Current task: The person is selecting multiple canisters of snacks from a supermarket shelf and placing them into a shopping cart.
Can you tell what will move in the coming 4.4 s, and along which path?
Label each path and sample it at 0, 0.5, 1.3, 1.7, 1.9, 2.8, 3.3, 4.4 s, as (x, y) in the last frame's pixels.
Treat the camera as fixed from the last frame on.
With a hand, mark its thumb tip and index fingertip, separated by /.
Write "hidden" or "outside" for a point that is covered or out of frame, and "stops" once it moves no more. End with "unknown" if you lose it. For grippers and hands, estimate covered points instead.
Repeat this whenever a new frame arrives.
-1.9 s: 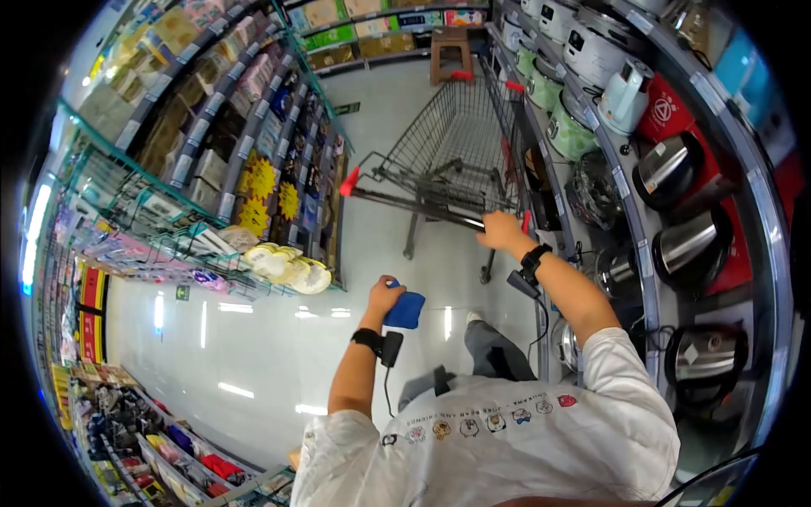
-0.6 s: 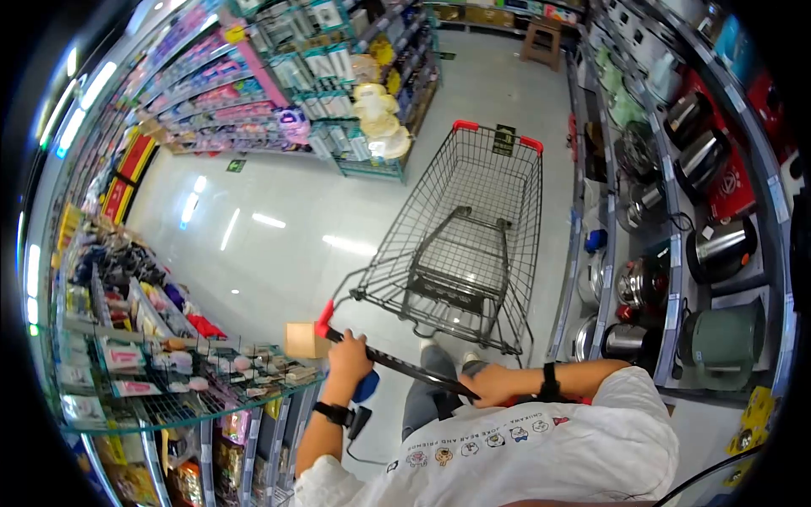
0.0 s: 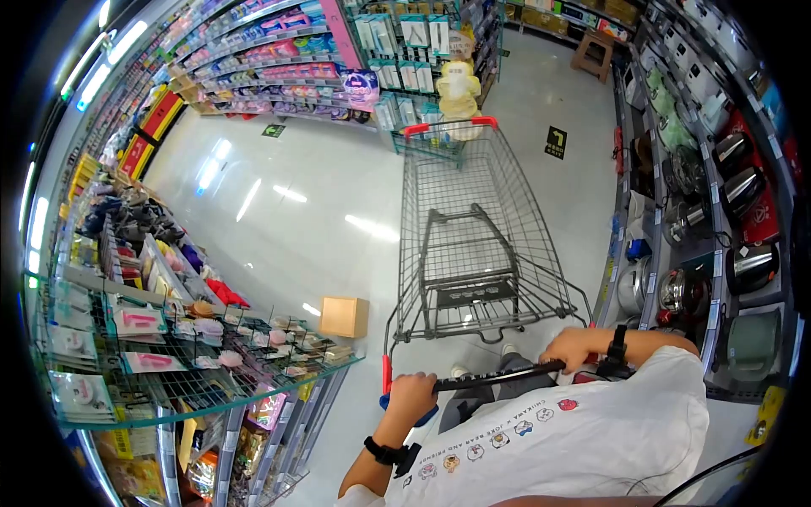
wire shopping cart with red corners: (466, 241) (358, 179) (230, 131) (203, 122) (188, 120) (161, 119) (150, 122) (130, 142)
blue cloth: (422, 413) (359, 339) (236, 179) (200, 153) (184, 150) (155, 143) (146, 141) (130, 151)
left hand: (434, 392)/(430, 384) (373, 319)/(373, 316) (245, 166)/(242, 168) (209, 144)/(207, 146) (191, 142)/(190, 144) (159, 136)/(161, 138) (150, 135)/(151, 136) (132, 147)/(132, 149)
right hand: (565, 374)/(544, 366) (487, 257)/(469, 250) (292, 110)/(285, 118) (245, 103)/(241, 109) (219, 103)/(217, 107) (176, 110)/(175, 111) (164, 114)/(163, 115) (141, 132)/(142, 132)

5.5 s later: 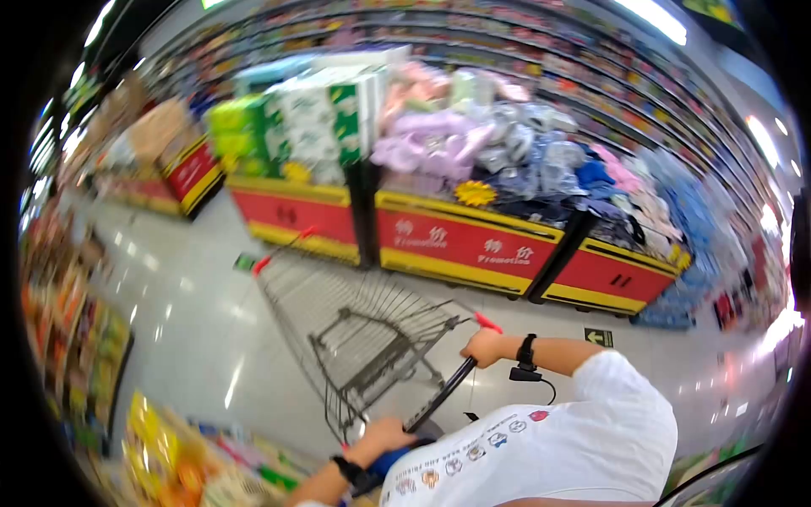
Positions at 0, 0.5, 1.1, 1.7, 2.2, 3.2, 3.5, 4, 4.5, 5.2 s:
wire shopping cart with red corners: (355, 336) (272, 260) (183, 208) (144, 198) (119, 201) (92, 212) (86, 216) (78, 222) (68, 236) (52, 265)
blue cloth: (390, 461) (258, 350) (190, 255) (142, 229) (123, 215) (97, 220) (90, 222) (80, 229) (73, 237) (59, 258)
left hand: (419, 440)/(398, 437) (319, 343)/(313, 350) (202, 238)/(197, 242) (152, 217)/(151, 222) (129, 206)/(128, 209) (100, 214)/(98, 217) (93, 216)/(92, 219) (83, 223)/(83, 227) (75, 233)/(74, 236) (59, 253)/(59, 257)
right hand: (481, 360)/(477, 357) (369, 275)/(366, 274) (234, 200)/(232, 200) (178, 191)/(176, 191) (146, 187)/(145, 188) (111, 198)/(110, 199) (104, 201)/(103, 202) (94, 209)/(94, 210) (81, 220)/(82, 221) (64, 246)/(63, 247)

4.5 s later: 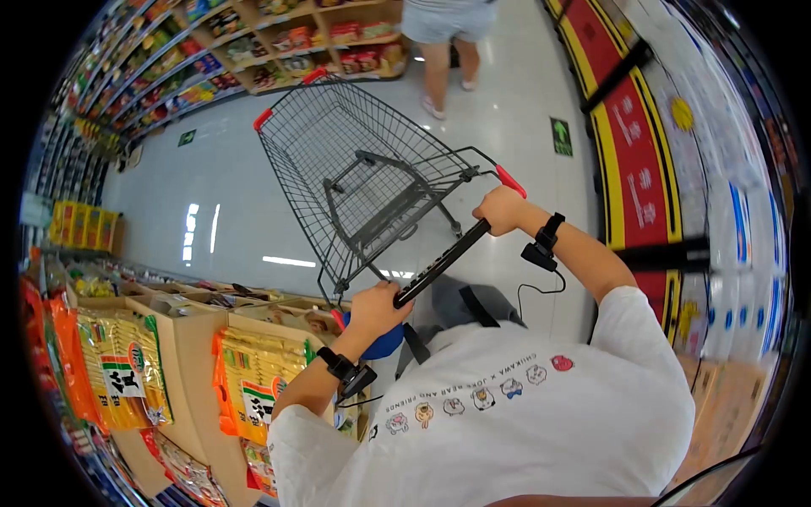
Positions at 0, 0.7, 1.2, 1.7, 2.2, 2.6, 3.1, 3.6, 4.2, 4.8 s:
wire shopping cart with red corners: (361, 177) (217, 111) (177, 111) (146, 119) (126, 132) (117, 132) (106, 139) (96, 156) (93, 171) (91, 172)
blue cloth: (384, 342) (243, 192) (205, 138) (179, 116) (152, 120) (131, 137) (117, 152) (102, 180) (97, 193) (99, 189)
left hand: (411, 304)/(397, 293) (257, 155)/(251, 159) (211, 110)/(208, 117) (180, 100)/(179, 105) (152, 108)/(153, 112) (134, 124)/(133, 131) (120, 142)/(119, 151) (107, 169)/(106, 175) (99, 188)/(100, 188) (100, 185)/(100, 185)
right hand: (495, 225)/(491, 220) (318, 92)/(312, 89) (250, 63)/(243, 62) (190, 89)/(187, 89) (159, 100)/(159, 99) (140, 120)/(139, 120) (124, 119)/(121, 122) (112, 133)/(113, 135) (106, 148)/(105, 151) (105, 146)/(105, 150)

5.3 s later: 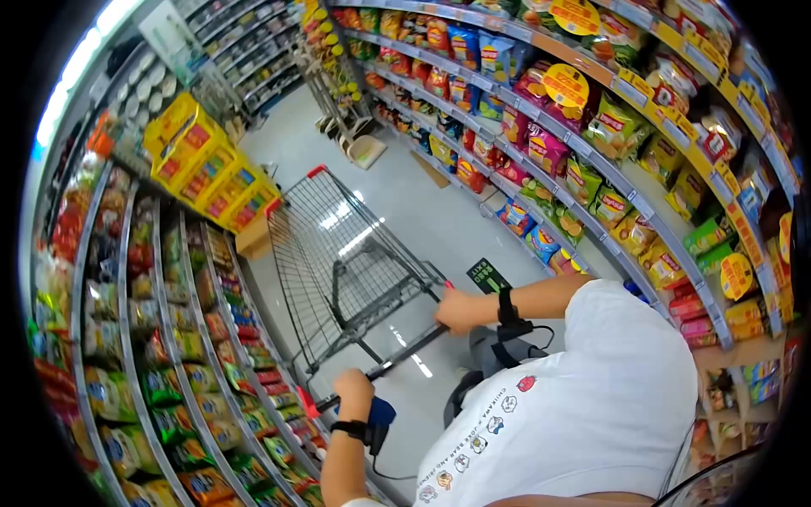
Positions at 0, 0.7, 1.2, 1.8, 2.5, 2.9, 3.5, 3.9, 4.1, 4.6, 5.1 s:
wire shopping cart with red corners: (348, 273) (397, 237) (414, 236) (471, 252) (526, 323) (514, 352) (529, 390) (575, 399) (580, 409) (574, 419) (558, 432)
blue cloth: (379, 413) (299, 375) (269, 311) (304, 269) (413, 186) (466, 204) (466, 247) (490, 298) (501, 323) (538, 328) (549, 334)
left hand: (362, 383)/(357, 380) (303, 348)/(302, 337) (279, 290)/(284, 279) (321, 254)/(330, 247) (441, 207)/(454, 209) (498, 209)/(509, 215) (498, 262)/(512, 260) (514, 322)/(527, 325) (514, 350)/(525, 355) (541, 351)/(556, 382) (551, 358)/(555, 390)
right hand: (454, 328)/(455, 322) (448, 284)/(439, 274) (419, 315)/(420, 310) (438, 342)/(441, 337) (428, 357)/(442, 361) (418, 341)/(427, 348) (480, 320)/(479, 330) (537, 351)/(552, 350) (516, 390)/(533, 387) (486, 403)/(486, 413) (479, 388)/(476, 386)

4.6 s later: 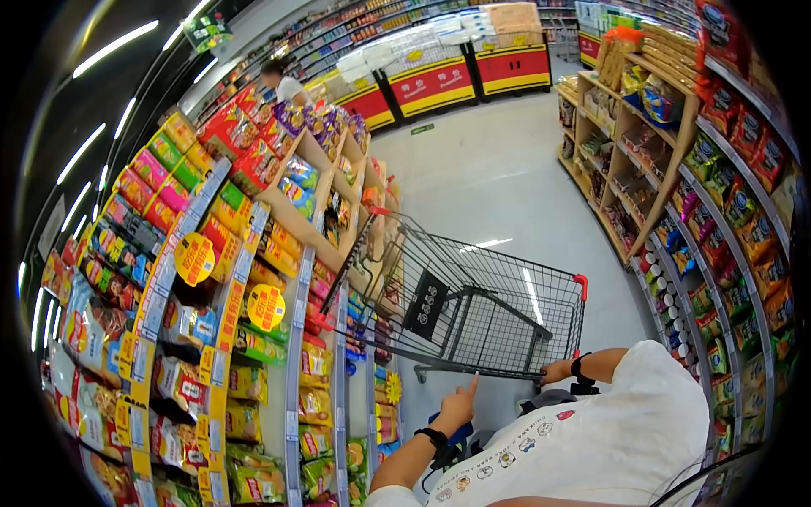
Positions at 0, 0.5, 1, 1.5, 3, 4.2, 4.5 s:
wire shopping cart with red corners: (469, 311) (488, 308) (491, 297) (486, 294) (458, 262) stops
blue cloth: (457, 430) (452, 415) (455, 405) (469, 416) (404, 435) (460, 361) (456, 338)
left hand: (468, 408)/(473, 375) (464, 396)/(478, 367) (478, 383)/(480, 356) (494, 389)/(488, 351) (357, 434)/(352, 429) (428, 352)/(420, 334) (455, 358)/(442, 340)
right hand: (538, 387)/(541, 373) (535, 402)/(535, 402) (536, 398)/(536, 398) (521, 379)/(525, 379) (386, 457)/(371, 437) (468, 307)/(461, 320) (480, 327)/(492, 308)

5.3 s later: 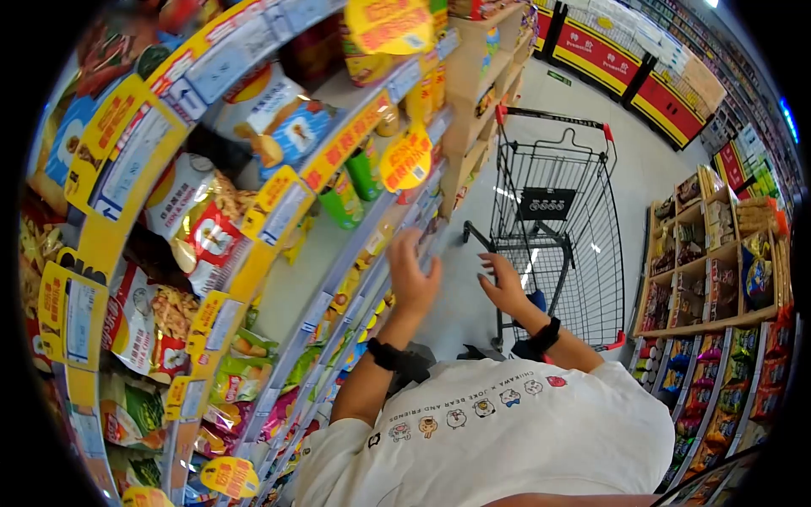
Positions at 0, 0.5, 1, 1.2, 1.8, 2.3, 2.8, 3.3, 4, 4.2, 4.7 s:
wire shopping cart with red corners: (558, 234) (558, 234) (558, 234) (558, 234) (558, 234) (558, 234) (579, 239) (584, 239) (577, 238) stops
green chip canister with yellow lid: (341, 203) (345, 205) (368, 197) (394, 216) (481, 248) (537, 271) (575, 290) (585, 288) (559, 251) (550, 253) (535, 256)
left hand: (433, 255)/(417, 231) (345, 190)/(327, 175) (376, 193)/(341, 172) (399, 212)/(375, 174) (499, 248)/(496, 201) (550, 259)/(548, 238) (576, 280)/(567, 273) (587, 276)/(577, 274) (565, 241)/(556, 243) (557, 242)/(550, 244) (535, 249)/(532, 251)
right hand: (481, 277)/(481, 256) (363, 229)/(357, 183) (369, 226)/(364, 190) (376, 237)/(368, 205) (459, 264)/(468, 233) (547, 268)/(542, 261) (587, 288)/(581, 281) (595, 281)/(588, 279) (568, 236)/(559, 238) (553, 243)/(545, 247) (541, 243)/(537, 253)

